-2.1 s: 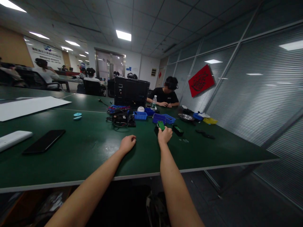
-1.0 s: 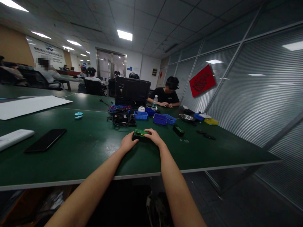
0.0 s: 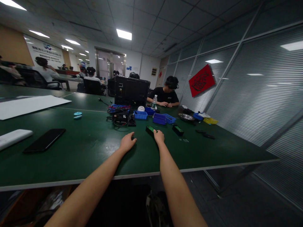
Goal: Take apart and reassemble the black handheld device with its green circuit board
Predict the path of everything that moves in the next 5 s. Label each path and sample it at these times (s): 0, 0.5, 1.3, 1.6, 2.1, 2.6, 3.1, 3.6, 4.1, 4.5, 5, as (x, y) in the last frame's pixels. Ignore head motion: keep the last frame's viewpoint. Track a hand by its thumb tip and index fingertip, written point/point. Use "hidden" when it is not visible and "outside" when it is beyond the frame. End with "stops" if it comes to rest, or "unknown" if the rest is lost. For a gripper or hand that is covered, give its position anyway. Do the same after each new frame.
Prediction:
black handheld device casing: (151, 132) (146, 131) (138, 133) (131, 131) (122, 129) (107, 129) (96, 127) (86, 127) (80, 127) (83, 127) (96, 129)
left hand: (136, 139)/(134, 132) (136, 139)/(135, 134) (135, 136)/(133, 132) (133, 136)/(128, 132) (122, 135)/(118, 131) (107, 134)/(101, 131) (98, 132)/(90, 130) (88, 132)/(79, 131) (83, 129)/(69, 126) (86, 130)/(77, 127) (100, 132)/(91, 128)
right hand: (154, 130)/(155, 131) (147, 135)/(148, 129) (142, 133)/(139, 130) (137, 137)/(133, 136) (138, 137)/(135, 137) (138, 137)/(135, 137) (138, 137)/(135, 137) (138, 137)/(135, 138) (139, 134)/(137, 135) (144, 135)/(142, 137) (141, 137)/(140, 137)

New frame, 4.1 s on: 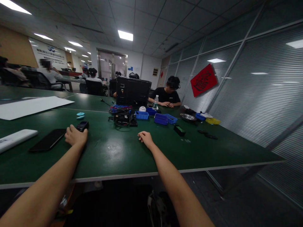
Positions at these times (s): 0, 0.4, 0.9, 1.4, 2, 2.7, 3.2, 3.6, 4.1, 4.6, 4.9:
black handheld device casing: (82, 127) (85, 127) (98, 129) (122, 130) (133, 132) (132, 134) (132, 131) (139, 129) (158, 129) (156, 130) (158, 125)
left hand: (86, 129)/(72, 126) (88, 130)/(79, 127) (102, 132)/(93, 128) (123, 135)/(118, 131) (139, 138)/(138, 134) (136, 154)/(142, 156) (114, 134)/(116, 133) (116, 135)/(118, 134) stops
right hand: (140, 134)/(138, 136) (145, 135)/(144, 137) (143, 137)/(141, 137) (143, 136)/(141, 136) (148, 132)/(146, 133) (147, 132)/(148, 133) (129, 134)/(134, 127) (137, 134)/(138, 128) (156, 133)/(158, 127) (154, 133)/(156, 128) (158, 128)/(162, 123)

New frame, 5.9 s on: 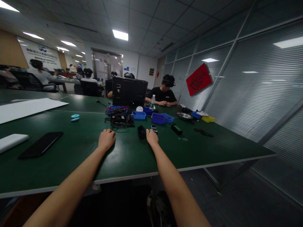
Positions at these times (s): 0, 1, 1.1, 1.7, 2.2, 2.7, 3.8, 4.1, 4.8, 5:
black handheld device casing: (142, 132) (139, 133) (137, 133) (136, 133) (136, 133) (136, 133) (136, 135) (135, 137) stops
green circuit board with display: (154, 129) (154, 129) (154, 129) (152, 128) (146, 131) (149, 130) (143, 131) (140, 133) stops
left hand: (114, 136)/(115, 136) (119, 136)/(121, 134) (127, 136)/(128, 132) (135, 143)/(138, 139) (136, 143)/(138, 140) (136, 143)/(138, 140) (137, 139)/(134, 130) (136, 140)/(132, 129) (133, 141)/(129, 126) (133, 141)/(129, 126)
right hand: (147, 129)/(148, 132) (143, 132)/(141, 130) (141, 133)/(138, 131) (153, 130)/(156, 132) (148, 131)/(152, 130) (149, 131)/(153, 128) (144, 134)/(146, 131) (142, 135)/(143, 132) (142, 132)/(141, 128) (141, 133)/(141, 129)

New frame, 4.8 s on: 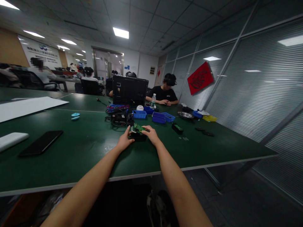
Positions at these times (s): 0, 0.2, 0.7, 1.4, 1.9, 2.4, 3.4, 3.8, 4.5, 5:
black handheld device casing: (138, 137) (138, 137) (138, 137) (143, 133) (152, 131) (147, 131) (142, 132) (132, 132) (125, 132) (93, 128)
green circuit board with display: (138, 129) (138, 130) (138, 132) (143, 131) (153, 128) (145, 131) hidden hidden hidden hidden
left hand: (133, 140)/(129, 125) (133, 140)/(129, 125) (133, 140)/(129, 126) (133, 139)/(129, 126) (133, 139)/(130, 127) (133, 139)/(130, 127) (133, 138)/(130, 128) (133, 137)/(127, 128) (124, 137)/(121, 131) (94, 132)/(90, 130)
right hand: (142, 131)/(141, 127) (141, 133)/(141, 129) (141, 135)/(141, 130) (145, 135)/(147, 130) (154, 130)/(156, 129) (147, 133)/(151, 129) (149, 129)/(147, 128) (138, 133)/(136, 133) (139, 133)/(138, 133) (139, 133)/(138, 133)

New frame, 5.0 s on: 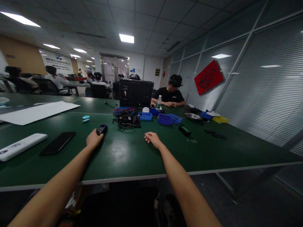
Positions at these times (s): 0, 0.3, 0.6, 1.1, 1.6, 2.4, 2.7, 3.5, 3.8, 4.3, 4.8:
black handheld device casing: (102, 130) (89, 130) (87, 130) (88, 130) (91, 130) (96, 130) (104, 131) (127, 133) (133, 134) (142, 136) (149, 132)
left hand: (103, 134)/(99, 131) (92, 133)/(85, 132) (91, 132)/(77, 129) (91, 132)/(78, 128) (93, 132)/(85, 129) (98, 133)/(92, 129) (105, 134)/(101, 129) (127, 138)/(124, 132) (135, 140)/(131, 134) (143, 144)/(141, 133) (141, 142)/(142, 136)
right hand: (145, 135)/(145, 135) (145, 136)/(144, 135) (145, 135)/(144, 135) (145, 135)/(144, 135) (145, 135)/(144, 135) (145, 135)/(144, 135) (145, 135)/(144, 135) (145, 136)/(144, 135) (145, 136)/(144, 135) (145, 133)/(145, 131) (149, 135)/(153, 130)

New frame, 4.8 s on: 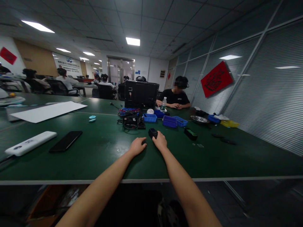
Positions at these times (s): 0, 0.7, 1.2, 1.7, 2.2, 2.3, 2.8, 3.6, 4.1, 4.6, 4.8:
black handheld device casing: (153, 134) (163, 133) (163, 126) (154, 132) (153, 134) (153, 134) (153, 134) (153, 134) (153, 134) stops
right hand: (154, 137)/(157, 132) (162, 135)/(166, 134) (162, 130)/(168, 125) (152, 137)/(151, 134) (162, 133)/(166, 130) (162, 135)/(166, 132) (167, 133)/(169, 133) (168, 132)/(170, 132) (154, 137)/(157, 132) (165, 135)/(169, 132) (165, 136)/(168, 134)

